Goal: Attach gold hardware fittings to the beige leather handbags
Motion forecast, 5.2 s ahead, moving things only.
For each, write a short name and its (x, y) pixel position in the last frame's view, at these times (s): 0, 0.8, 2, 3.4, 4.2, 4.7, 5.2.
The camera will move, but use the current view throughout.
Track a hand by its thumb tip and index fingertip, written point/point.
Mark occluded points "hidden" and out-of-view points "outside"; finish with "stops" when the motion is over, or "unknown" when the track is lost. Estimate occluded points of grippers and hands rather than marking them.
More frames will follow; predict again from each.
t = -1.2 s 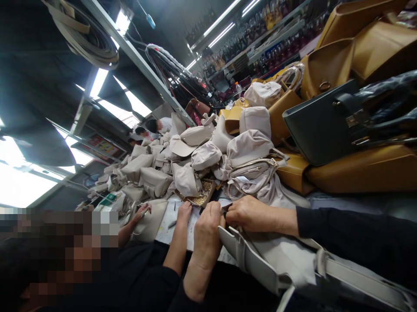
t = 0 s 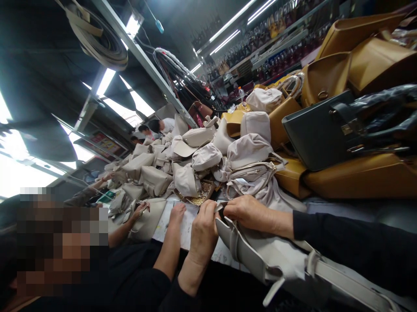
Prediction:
beige leather handbag: (268, 254) (254, 260) (256, 266) (241, 235) (240, 238) (239, 234) (240, 234)
left hand: (215, 212)/(218, 205) (214, 219)/(216, 217) (231, 223)/(233, 222) (233, 220)/(234, 223) (233, 222)/(235, 223) (229, 218)/(230, 221) (232, 217)/(231, 219)
right hand: (230, 216)/(230, 220) (226, 219)/(226, 227) (241, 220)/(238, 227) (239, 227)/(241, 227) (240, 223)/(245, 215) (240, 220)/(235, 218) (245, 218)/(237, 216)

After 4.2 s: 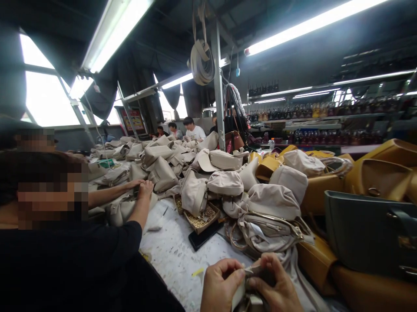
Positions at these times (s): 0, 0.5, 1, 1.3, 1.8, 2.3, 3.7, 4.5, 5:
beige leather handbag: (246, 300) (246, 293) (247, 294) (248, 299) (246, 301) (243, 305) outside outside outside
left hand: (245, 272)/(244, 274) (245, 265)/(239, 269) (250, 266)/(241, 267) (249, 273)/(242, 268) (244, 270)/(239, 273) (236, 274)/(237, 274) (228, 249)/(230, 246) (224, 259)/(229, 254) (216, 265)/(219, 259)
right hand: (251, 279)/(258, 271) (248, 274)/(244, 268) (255, 276)/(248, 268) (251, 273)/(247, 273) (246, 276)/(241, 275) (243, 283)/(237, 278) (237, 252)/(236, 250) (235, 256)/(236, 255) (230, 265)/(228, 264)

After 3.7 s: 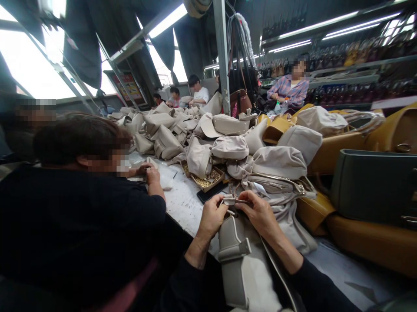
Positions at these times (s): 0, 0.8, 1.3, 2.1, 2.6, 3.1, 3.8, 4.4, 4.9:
beige leather handbag: (246, 264) (241, 253) (234, 253) (218, 233) (214, 233) (212, 235) (220, 240) (253, 249) (256, 255)
small gold fitting: hidden hidden hidden hidden hidden hidden (222, 180) (239, 201) (241, 204)
left hand: (230, 202)/(231, 201) (226, 210)/(230, 207) (219, 214)/(221, 210) (201, 226)/(199, 219) (199, 227)/(199, 221) (191, 229)/(196, 222) (203, 203)/(204, 201) (234, 212)/(227, 206) (236, 214)/(223, 206)
right hand: (237, 205)/(237, 203) (235, 208)/(237, 207) (230, 214)/(229, 214) (212, 177)/(215, 177) (216, 180)/(218, 177) (212, 178)/(214, 176) (220, 180)/(224, 180) (243, 201)/(242, 204) (241, 206)/(241, 210)

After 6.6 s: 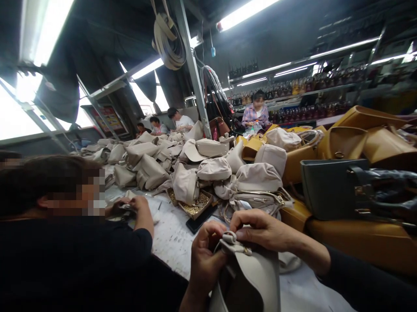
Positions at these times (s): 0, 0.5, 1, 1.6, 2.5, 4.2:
beige leather handbag: (248, 279) (247, 281) (251, 281) (251, 281) (245, 278) (212, 246)
left hand: (231, 248)/(220, 240) (234, 250)/(224, 244) (241, 249)/(232, 246) (236, 250)/(229, 246) (231, 249)/(225, 241) (172, 259)/(167, 244)
right hand: (233, 237)/(233, 241) (238, 239)/(239, 247) (238, 239)/(249, 245) (232, 238)/(250, 243) (232, 240)/(243, 247) (255, 231)/(242, 223)

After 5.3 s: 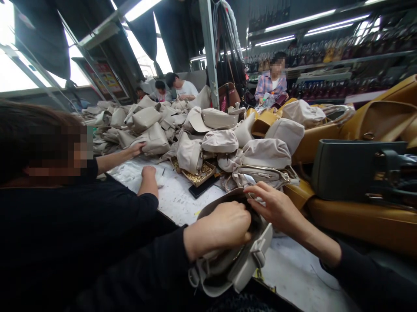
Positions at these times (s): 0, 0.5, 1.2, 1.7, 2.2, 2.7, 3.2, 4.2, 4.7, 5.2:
beige leather handbag: (229, 256) (223, 249) (222, 240) (228, 240) (229, 248) (228, 252) (228, 238) (221, 206) hidden hidden
left hand: (250, 234)/(244, 223) (239, 213)/(242, 215) (236, 203)/(241, 203) (230, 193)/(230, 197) (237, 208)/(240, 210) (242, 210)/(243, 216) (236, 208)/(239, 208) (214, 186)/(217, 193) (188, 151)/(193, 150) (139, 130)/(152, 131)
right hand: (251, 199)/(245, 194) (258, 200)/(243, 199) (252, 205)/(247, 203) (257, 202)/(251, 202) (254, 202)/(254, 200) (245, 194)/(249, 197) (229, 168)/(234, 171) (204, 165)/(206, 163) (175, 174)/(175, 172) (177, 172)/(178, 169)

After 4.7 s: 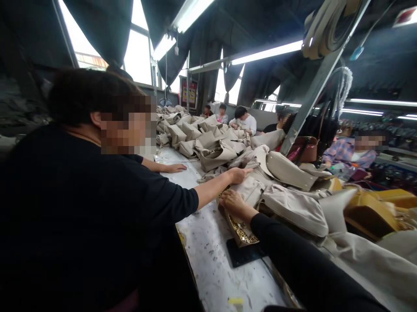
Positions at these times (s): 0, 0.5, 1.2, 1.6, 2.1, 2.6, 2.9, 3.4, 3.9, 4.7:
small gold fitting: hidden hidden hidden (264, 187) outside outside outside outside hidden hidden
left hand: (279, 209)/(282, 208) (218, 147)/(229, 153) unknown
right hand: (220, 206)/(220, 203) (220, 202)/(222, 199) (218, 191)/(220, 191) (262, 190)/(259, 188) outside outside outside outside outside outside

